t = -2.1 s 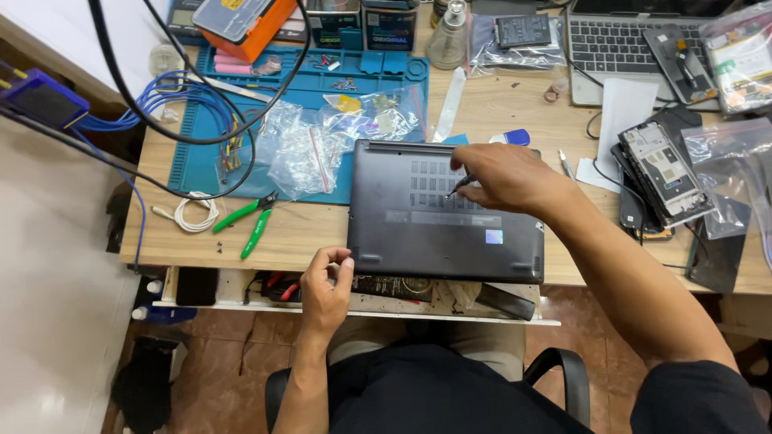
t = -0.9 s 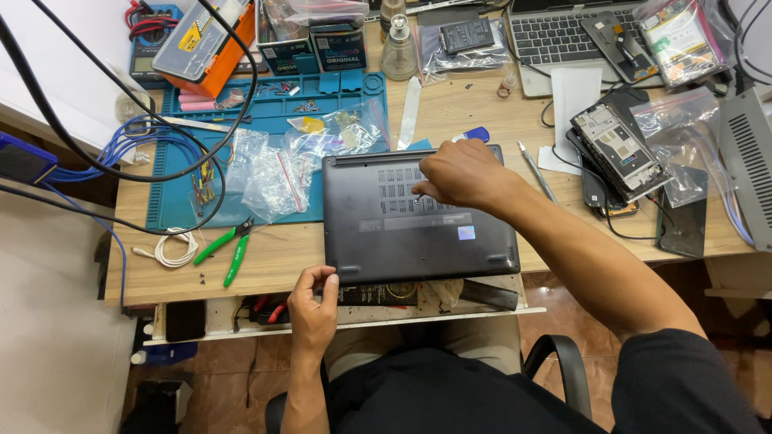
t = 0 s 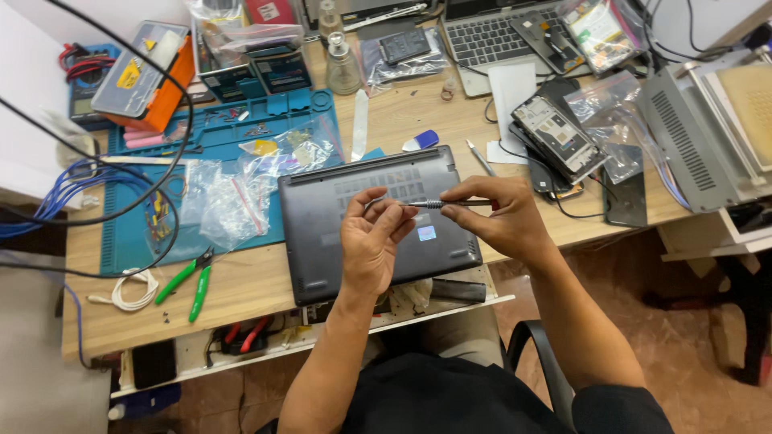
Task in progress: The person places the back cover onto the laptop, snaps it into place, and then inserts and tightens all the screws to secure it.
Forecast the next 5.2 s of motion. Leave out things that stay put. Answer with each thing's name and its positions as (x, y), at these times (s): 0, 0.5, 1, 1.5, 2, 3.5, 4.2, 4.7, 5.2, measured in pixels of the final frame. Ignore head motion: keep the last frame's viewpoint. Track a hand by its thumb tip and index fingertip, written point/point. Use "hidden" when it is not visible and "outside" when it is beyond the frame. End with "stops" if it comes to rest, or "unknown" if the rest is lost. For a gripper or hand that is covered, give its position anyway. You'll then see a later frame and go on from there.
silver precision screwdriver: (449, 204) (514, 198) (508, 201) (504, 207) (498, 208) (483, 204) (493, 193) (494, 196) (479, 207)
tiny black screw: hidden (456, 195) (457, 194) (467, 208) (463, 211) hidden hidden hidden hidden
left hand: (398, 214)/(384, 199) (448, 198)/(434, 188) (447, 198)/(438, 183) (457, 266)/(453, 236) (454, 264)/(452, 237) (424, 266)/(419, 249) (157, 343)/(155, 334) (170, 324)/(169, 317) (169, 305)/(172, 306)
right hand: (447, 214)/(442, 205) (507, 210)/(506, 201) (503, 211)/(503, 201) (501, 216)/(501, 208) (493, 218)/(493, 211) (476, 219)/(491, 203) (491, 207)/(479, 181) (494, 208)/(492, 190) (473, 216)/(498, 209)

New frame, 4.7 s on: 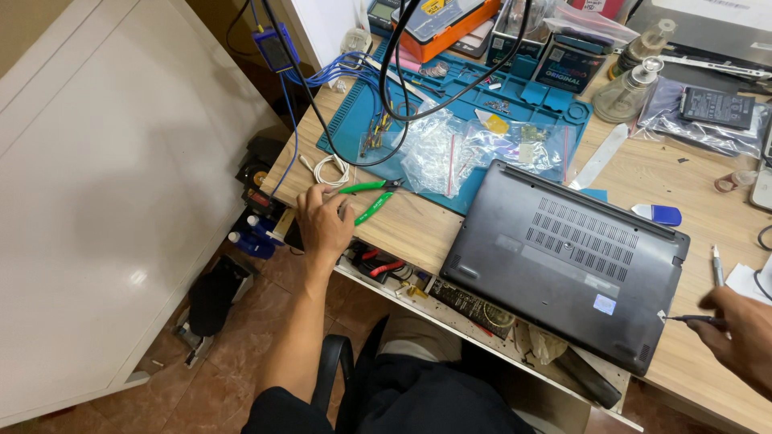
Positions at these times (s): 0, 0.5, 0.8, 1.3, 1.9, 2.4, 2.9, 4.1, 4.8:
silver precision screwdriver: (700, 318) (693, 321) (707, 324) (646, 255) (529, 242) (513, 227) (484, 222) (470, 218) (466, 213)
tiny black screw: hidden hidden hidden hidden (480, 227) (467, 216) (453, 219) hidden hidden
left hand: (348, 213)/(349, 208) (356, 199)/(356, 201) (366, 192)/(365, 195) (487, 241)/(484, 214) (473, 235)/(471, 213) (448, 240)/(436, 220) (456, 257)/(455, 242) stops
right hand: (689, 329)/(702, 312) (680, 326)/(715, 339) (685, 329)/(722, 341) (625, 263)/(632, 254) (516, 251)/(518, 243) (511, 235)/(509, 227) (482, 232)/(482, 226) (468, 225)/(485, 226) (463, 224)/(466, 211)

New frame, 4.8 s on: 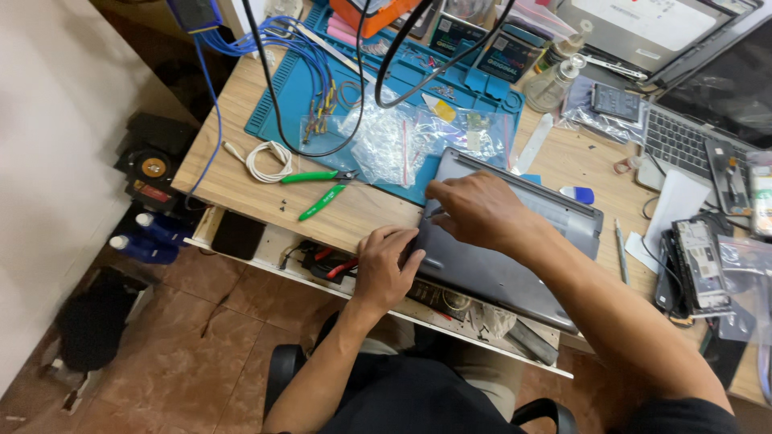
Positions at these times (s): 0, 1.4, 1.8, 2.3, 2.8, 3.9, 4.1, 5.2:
silver precision screwdriver: (438, 211) (435, 209) hidden hidden hidden (523, 282) (527, 289) (500, 266)
left hand: (422, 257)/(419, 239) (278, 215)/(270, 218) (355, 223)/(349, 205) (351, 218)/(341, 208) (361, 240)/(349, 230) (444, 251)/(434, 237) (450, 257)/(438, 244) (382, 256)/(385, 247)
right hand: (436, 223)/(438, 209) (445, 223)/(451, 219) (443, 227)/(441, 218) (437, 224)/(441, 214) (439, 222)/(447, 219) (512, 287)/(517, 283) (515, 294)/(521, 290) (500, 274)/(501, 264)

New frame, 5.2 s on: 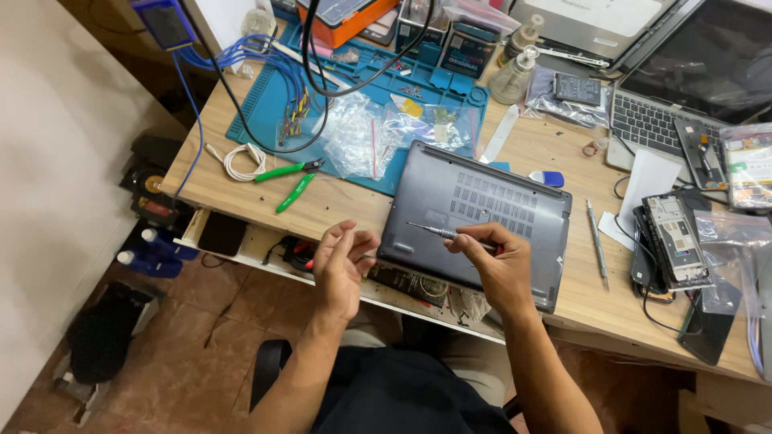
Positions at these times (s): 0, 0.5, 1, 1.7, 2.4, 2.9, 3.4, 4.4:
silver precision screwdriver: (454, 235) (416, 258) (407, 255) (375, 248) hidden hidden hidden (476, 257)
tiny black screw: (409, 223) (375, 257) (375, 255) hidden hidden hidden hidden hidden
left hand: (350, 237)/(354, 230) (378, 264)/(387, 266) (381, 260)/(388, 267) (381, 260)/(387, 268) (335, 223)/(326, 208) (267, 208)/(262, 197) (261, 196)/(259, 198) (415, 237)/(415, 241)
right hand: (453, 241)/(455, 233) (417, 265)/(418, 259) (405, 265)/(410, 256) (375, 254)/(382, 253) (384, 255)/(393, 250) (393, 252)/(393, 246) (396, 252)/(401, 249) (472, 265)/(477, 257)

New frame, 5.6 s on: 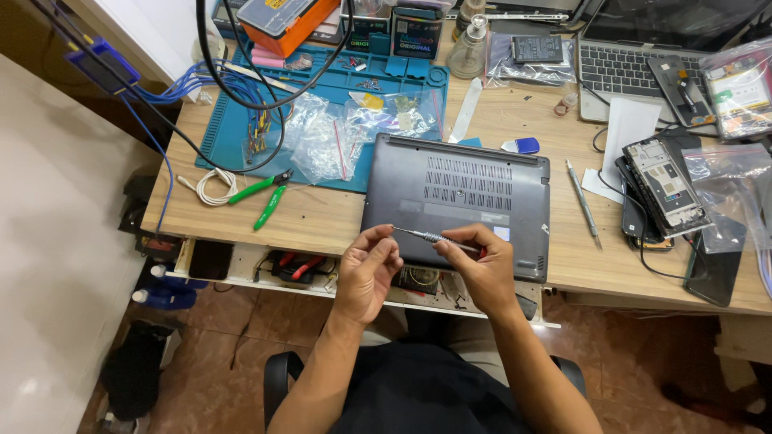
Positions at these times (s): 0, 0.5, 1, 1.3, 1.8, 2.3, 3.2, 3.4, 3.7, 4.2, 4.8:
silver precision screwdriver: (440, 240) (428, 264) (490, 275) (489, 274) (483, 272) (461, 272) (464, 268) (462, 268) (458, 269) (458, 270) (534, 291)
tiny black screw: (394, 228) (392, 266) (448, 271) (451, 270) (447, 269) hidden hidden hidden hidden hidden hidden
left hand: (390, 247)/(392, 235) (399, 288)/(399, 280) (449, 289)/(453, 285) (453, 289)/(454, 285) (451, 287)/(450, 289) (451, 286)/(450, 290) (451, 285)/(449, 289) (452, 284)/(449, 288) (451, 285)/(447, 287) (452, 283)/(448, 286) (476, 286)/(471, 270)
right hand: (441, 248)/(445, 237) (426, 272)/(430, 266) (490, 282)/(493, 276) (486, 281)/(491, 276) (483, 278)/(488, 273) (465, 274)/(479, 280) (461, 282)/(469, 268) (462, 280)/(469, 265) (462, 275)/(474, 270) (464, 272)/(481, 269) (530, 300)/(532, 291)

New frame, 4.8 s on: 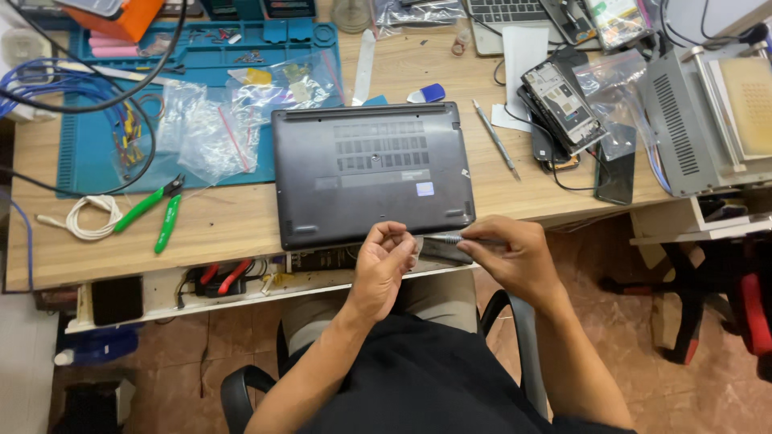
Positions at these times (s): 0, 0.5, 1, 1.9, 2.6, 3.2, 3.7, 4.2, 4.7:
silver precision screwdriver: (463, 240) (520, 249) (529, 246) (519, 219) (492, 220) (494, 216) stops
tiny black screw: (414, 236) (466, 239) (475, 243) (486, 213) (479, 219) hidden hidden hidden hidden
left hand: (412, 249)/(404, 234) (460, 245)/(451, 227) (472, 250)/(460, 228) (450, 230)/(462, 240) (454, 231)/(466, 240) (482, 234)/(487, 244) stops
right hand: (461, 251)/(462, 241) (515, 256)/(518, 249) (524, 252)/(526, 248) (510, 224)/(514, 220) (495, 227)/(500, 227) (490, 226)/(503, 217) (490, 230)/(494, 211) (492, 219)/(514, 217) (494, 231)/(497, 207)

